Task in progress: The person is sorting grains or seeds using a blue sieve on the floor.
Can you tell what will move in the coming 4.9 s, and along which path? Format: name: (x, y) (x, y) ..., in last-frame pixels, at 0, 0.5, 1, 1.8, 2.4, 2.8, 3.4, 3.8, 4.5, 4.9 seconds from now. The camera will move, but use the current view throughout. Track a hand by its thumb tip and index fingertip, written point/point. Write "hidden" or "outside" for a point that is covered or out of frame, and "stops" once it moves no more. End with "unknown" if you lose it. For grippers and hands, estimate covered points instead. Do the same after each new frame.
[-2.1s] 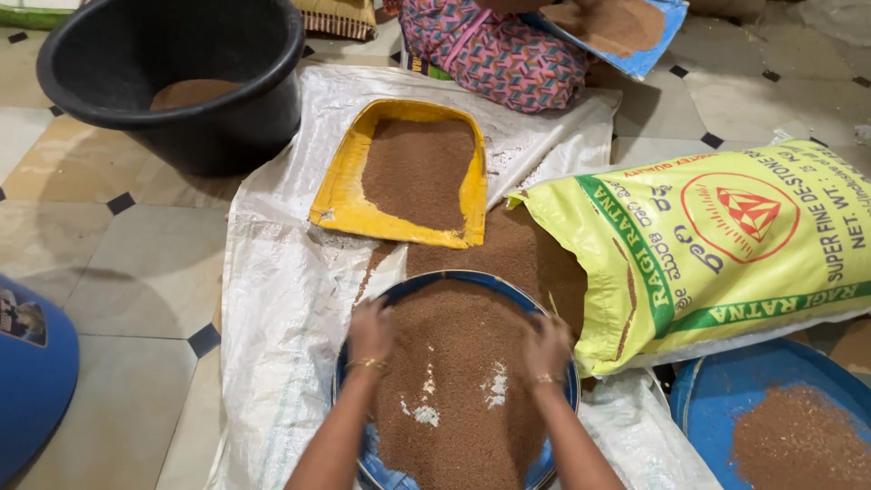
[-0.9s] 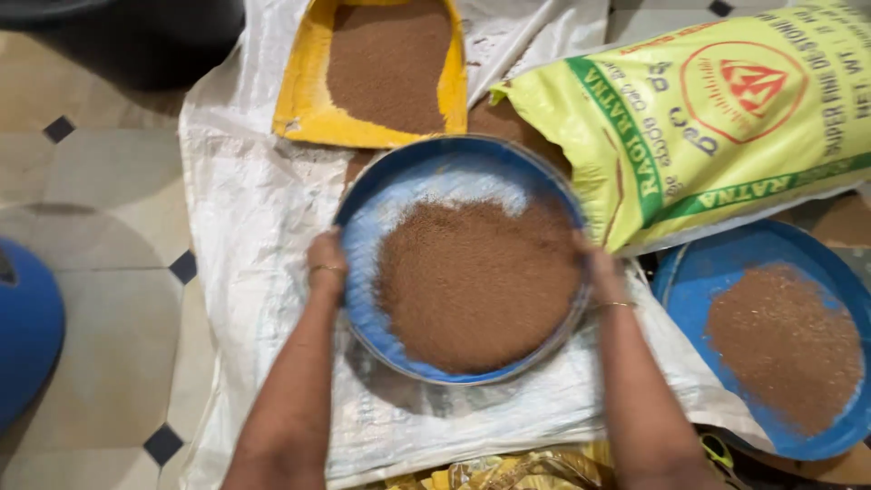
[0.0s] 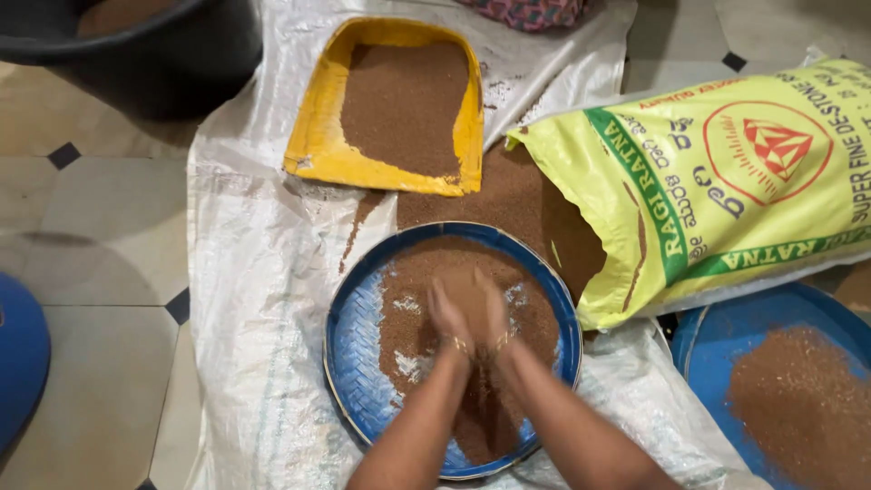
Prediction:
round blue woven sieve: (453, 350) (453, 350) (453, 350) (446, 356) (349, 437) (414, 348) (425, 336) (441, 337) stops
yellow winnowing pan: (391, 109) (391, 109) (391, 109) (391, 109) (391, 109) (391, 109) (391, 109) (391, 109) (407, 99) (399, 97)
left hand: (432, 278)/(438, 266) (445, 285)/(443, 271) (415, 307)/(438, 296) (325, 325)/(316, 316) (205, 402)/(187, 384) (283, 363)/(272, 339) (297, 344)/(284, 321) (365, 232)/(361, 231) (435, 169)/(438, 172) (516, 149)/(517, 144)
right hand: (482, 272)/(461, 270) (450, 290)/(453, 277) (470, 291)/(445, 290) (551, 338)/(562, 330) (494, 405)/(503, 388) (521, 259)/(527, 250) (628, 240)/(647, 231) (587, 227)/(588, 228) (572, 218)/(567, 221) (614, 162)/(627, 155)

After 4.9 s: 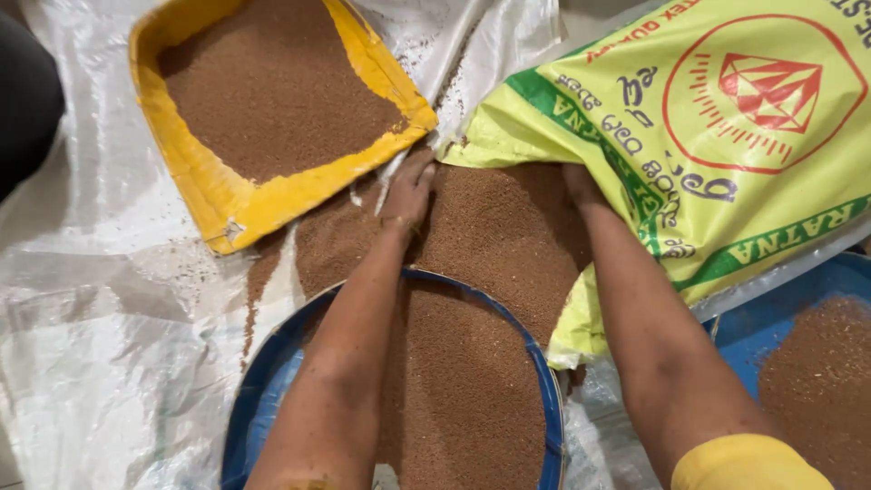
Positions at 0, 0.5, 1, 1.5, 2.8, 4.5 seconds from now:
round blue woven sieve: (406, 408) (406, 408) (406, 408) (406, 408) (380, 411) (394, 382)
left hand: (425, 165)/(427, 154) (415, 221)/(423, 225) (448, 241)/(442, 232) (385, 420)/(388, 382) (210, 414)/(224, 431) (165, 453)/(184, 449)
right hand: (558, 150)/(573, 133) (500, 245)/(496, 236) (488, 273)/(499, 249) (407, 434)/(404, 384) (484, 371)/(481, 370) (549, 352)/(548, 364)

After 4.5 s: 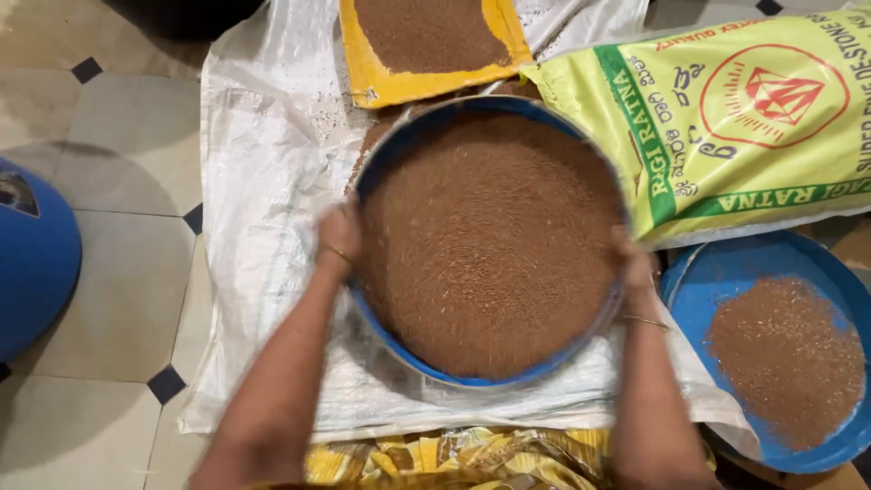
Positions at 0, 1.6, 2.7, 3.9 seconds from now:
round blue woven sieve: (487, 241) (509, 301) (419, 299) (461, 233)
left hand: (345, 207)/(344, 222) (344, 251)/(344, 269) (313, 217)/(310, 241) (333, 194)/(332, 212)
right hand: (617, 249)/(612, 260) (611, 270)/(598, 276) (554, 286)/(546, 287) (593, 246)/(588, 252)

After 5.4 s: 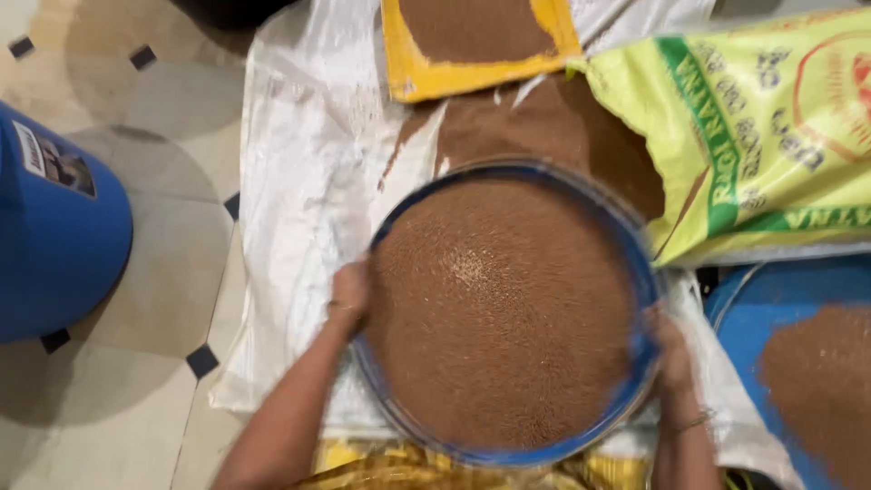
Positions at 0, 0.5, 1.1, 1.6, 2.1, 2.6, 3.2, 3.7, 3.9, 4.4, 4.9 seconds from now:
round blue woven sieve: (504, 312) (545, 278) (446, 265) (443, 326) (492, 320) (549, 287) (492, 285) (502, 292) stops
left hand: (363, 240)/(365, 250) (375, 236)/(376, 246) (335, 206)/(340, 209) (342, 246)/(344, 245) (363, 239)/(362, 242) (383, 236)/(386, 247) (378, 250)/(374, 256) (505, 210)/(506, 195) (503, 228)/(508, 219) (748, 266)/(771, 266) (582, 336)/(586, 296)
right hand: (655, 305)/(630, 309) (670, 279)/(665, 280) (585, 296)/(570, 296) (597, 340)/(583, 326) (645, 316)/(628, 314) (684, 296)/(663, 292) (611, 258)/(623, 261) (527, 200)/(521, 196) (526, 226)/(518, 219) (804, 311)/(794, 288) (828, 397)/(857, 404)

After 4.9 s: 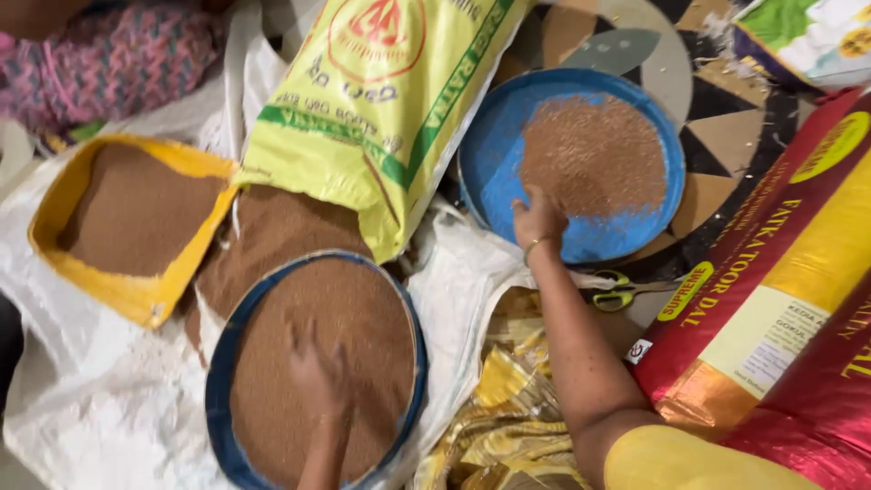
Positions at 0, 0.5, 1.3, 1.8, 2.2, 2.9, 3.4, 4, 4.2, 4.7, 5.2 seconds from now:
round blue woven sieve: (317, 374) (317, 374) (317, 374) (317, 374) (302, 354) (322, 327) (320, 325) (318, 329) (318, 326) (322, 328) (326, 328)
white woven sack sheet: (231, 320) (242, 331) (226, 368) (195, 394) stops
left hand: (344, 345)/(314, 321) outside outside outside (177, 437)/(143, 432) (224, 438)/(204, 422) (218, 449)/(199, 427) (210, 451)/(192, 430) (210, 453)/(191, 432) (204, 440)/(195, 433) (202, 434)/(192, 430)
right hand: (514, 200)/(530, 186) (438, 378)/(414, 341) (435, 458)/(437, 453) (344, 359)/(341, 352) (327, 355)/(324, 349) (403, 205)/(388, 184) (376, 280)/(372, 278) (362, 341)/(355, 339) (403, 222)/(393, 205) (288, 330)/(285, 332) (271, 269)/(267, 265)

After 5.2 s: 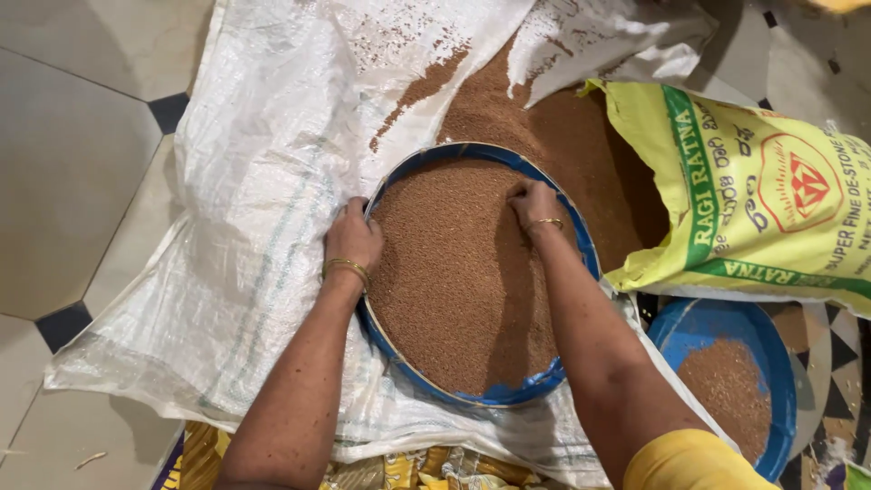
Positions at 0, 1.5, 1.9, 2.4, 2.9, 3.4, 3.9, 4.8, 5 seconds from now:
round blue woven sieve: (476, 274) (479, 270) (438, 266) (446, 276) (471, 266) (474, 262) (475, 257) (471, 267) (473, 264)
left hand: (371, 219)/(361, 202) (366, 223)/(357, 203) (353, 228)/(345, 212) (364, 236)/(355, 219) (360, 219)/(351, 200) (363, 222)/(355, 204) (363, 219)/(352, 198) (369, 229)/(357, 213) (365, 226)/(356, 210)
right hand: (512, 197)/(512, 191) (453, 205)/(447, 197) (689, 318)/(689, 312) (664, 345)/(671, 338) (448, 243)/(445, 233) (422, 229)/(414, 227) (389, 272)/(384, 266) (512, 295)/(509, 285) (535, 275)/(533, 270)

